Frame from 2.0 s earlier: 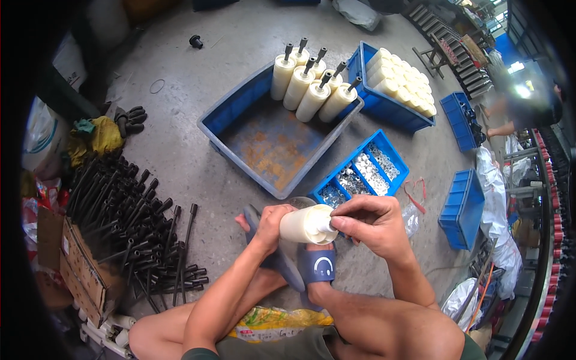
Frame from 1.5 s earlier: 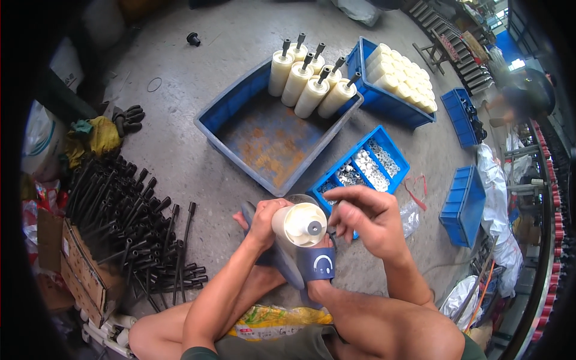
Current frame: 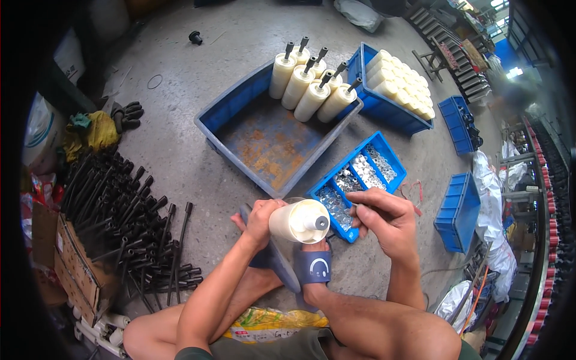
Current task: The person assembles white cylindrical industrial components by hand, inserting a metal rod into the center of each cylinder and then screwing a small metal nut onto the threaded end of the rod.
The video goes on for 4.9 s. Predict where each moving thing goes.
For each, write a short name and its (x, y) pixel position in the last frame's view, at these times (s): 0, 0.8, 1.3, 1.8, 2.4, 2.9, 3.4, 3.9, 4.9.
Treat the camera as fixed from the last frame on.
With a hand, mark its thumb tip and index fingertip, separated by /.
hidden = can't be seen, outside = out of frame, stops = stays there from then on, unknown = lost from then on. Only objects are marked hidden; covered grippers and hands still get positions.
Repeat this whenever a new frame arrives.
white roller with metal rod: (297, 222) (305, 220) (303, 220) (283, 222) (283, 220) (289, 223) (219, 237) (143, 337) hidden
small screw with metal washer: (321, 223) (339, 216) (342, 213) hidden hidden hidden hidden hidden hidden
left hand: (277, 202)/(289, 209) (299, 214)/(307, 220) (288, 205)/(295, 212) (273, 203)/(283, 209) (274, 203)/(281, 214) (268, 207)/(275, 218) (202, 199)/(207, 206) unknown
right hand: (357, 210)/(350, 196) (348, 219)/(348, 209) (349, 217)/(353, 209) (342, 215)/(361, 215) (343, 218)/(361, 214) (353, 223)/(356, 210) (333, 176)/(339, 188) (241, 219)/(252, 236) (245, 222)/(246, 235)

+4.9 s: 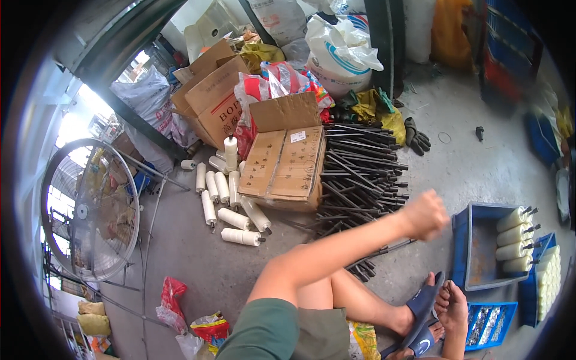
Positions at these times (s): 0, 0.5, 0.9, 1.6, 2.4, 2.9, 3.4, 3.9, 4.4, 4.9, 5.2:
white roller with metal rod: (510, 252) (510, 252) (510, 252) (498, 243) (449, 288) (456, 312) (455, 320) stops
left hand: (436, 227)/(430, 224) (459, 260)/(457, 260) (518, 256)/(523, 244) (490, 241)/(493, 218) (450, 279)/(451, 287) (459, 293)/(458, 304) (457, 299)/(453, 309) stops
right hand: (453, 281)/(447, 287) (464, 290)/(459, 295) (498, 290)/(494, 288) (513, 242)/(507, 240) (480, 334)/(482, 332) (483, 332)/(485, 330) (483, 332)/(485, 329) (490, 331)/(494, 328) (484, 336)/(491, 330) (479, 313)/(483, 307) (479, 315)/(486, 309)

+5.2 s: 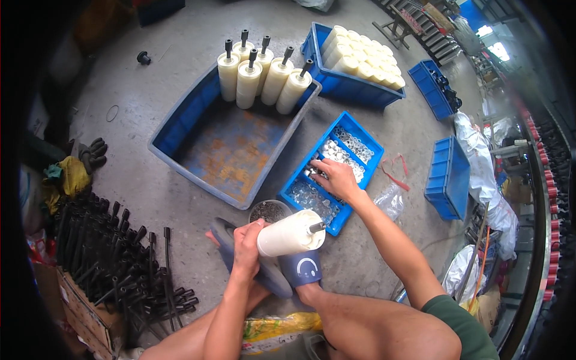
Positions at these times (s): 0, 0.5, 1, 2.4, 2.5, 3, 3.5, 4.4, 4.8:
white roller with metal rod: (291, 234) (288, 233) (289, 232) (278, 230) (278, 230) (286, 232) (220, 223) (235, 229) (244, 231)
white plastic sleeve: hidden hidden (316, 163) (341, 219) (340, 219) (327, 223) (207, 217) (230, 226) (243, 230)
left hand: (259, 221)/(274, 227) (257, 220)/(273, 225) (258, 219)/(273, 225) (232, 219)/(241, 223) (231, 219)/(240, 223) (242, 220)/(254, 230) (223, 220)/(240, 217) (230, 224)/(246, 221) (232, 227)/(244, 224)
right hand: (317, 176)/(315, 165) (313, 177)/(311, 170) (315, 168)/(318, 162) (340, 228)/(339, 210) (338, 227)/(336, 210) (321, 236)/(321, 212) (275, 227)/(275, 224) (318, 201)/(315, 196) (313, 202)/(311, 195)

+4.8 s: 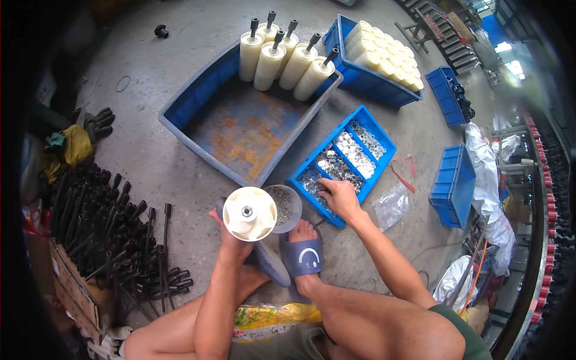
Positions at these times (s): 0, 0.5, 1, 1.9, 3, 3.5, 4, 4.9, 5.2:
white roller with metal rod: (249, 214) (249, 212) (259, 210) (292, 228) (292, 223) (293, 219) (290, 218) (284, 218) (285, 219)
white plastic sleeve: (248, 213) (246, 210) (262, 205) (335, 227) (336, 220) (337, 211) stops
small screw with metal washer: hidden hidden (327, 185) (345, 230) (343, 219) (344, 209) stops
left hand: (237, 209)/(249, 207) (237, 206)/(251, 206) (242, 202)/(257, 200) (256, 203)/(273, 213) (254, 202)/(270, 213) (257, 202)/(273, 213) (255, 200)/(273, 212) (247, 199)/(259, 212) (247, 200)/(259, 212)
right hand: (321, 192)/(320, 184) (320, 192)/(320, 186) (326, 191)/(327, 184) (354, 227)/(344, 219) (349, 219)/(350, 208) (346, 209)/(349, 200) stops

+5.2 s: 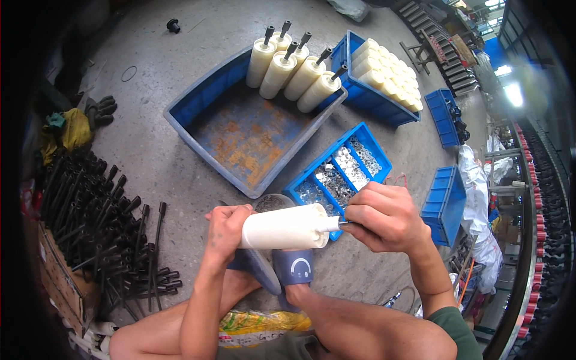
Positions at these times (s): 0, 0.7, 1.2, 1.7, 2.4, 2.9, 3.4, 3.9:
white roller with metal rod: (284, 228) (286, 225) (261, 191) (163, 268) (170, 241) (75, 280) hidden hidden
white plastic sleeve: (330, 224) (333, 218) (333, 174) hidden hidden hidden hidden hidden
left hand: (246, 206)/(256, 219) (247, 205)/(258, 219) (189, 184)/(191, 181) unknown
right hand: (344, 223)/(352, 214) (347, 219)/(349, 211) (353, 156)/(350, 171) (210, 219)/(225, 232) (210, 219)/(215, 236) (197, 235)/(207, 254) (215, 221)/(230, 234) (230, 210)/(241, 227)

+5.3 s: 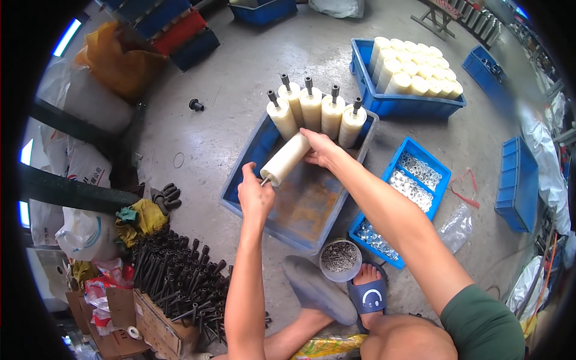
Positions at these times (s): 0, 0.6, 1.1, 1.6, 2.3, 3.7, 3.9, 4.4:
white roller with metal rod: (285, 159) (340, 258) (337, 279) (347, 279) (349, 286) (338, 273) stops
small white plastic ring: hidden hidden (419, 190) (413, 206) (381, 285) (354, 255) (351, 254) (353, 250)
left hand: (266, 183)/(253, 165) (316, 243)/(333, 235) (317, 257)/(330, 258) (326, 257)/(339, 259) (330, 261)/(342, 266) (321, 254)/(334, 256) stops
right hand: (301, 128)/(299, 136) (370, 250)/(363, 196) (420, 198)/(420, 187) (415, 214)/(416, 205) (388, 289)/(385, 281) (381, 194)/(385, 188) stops

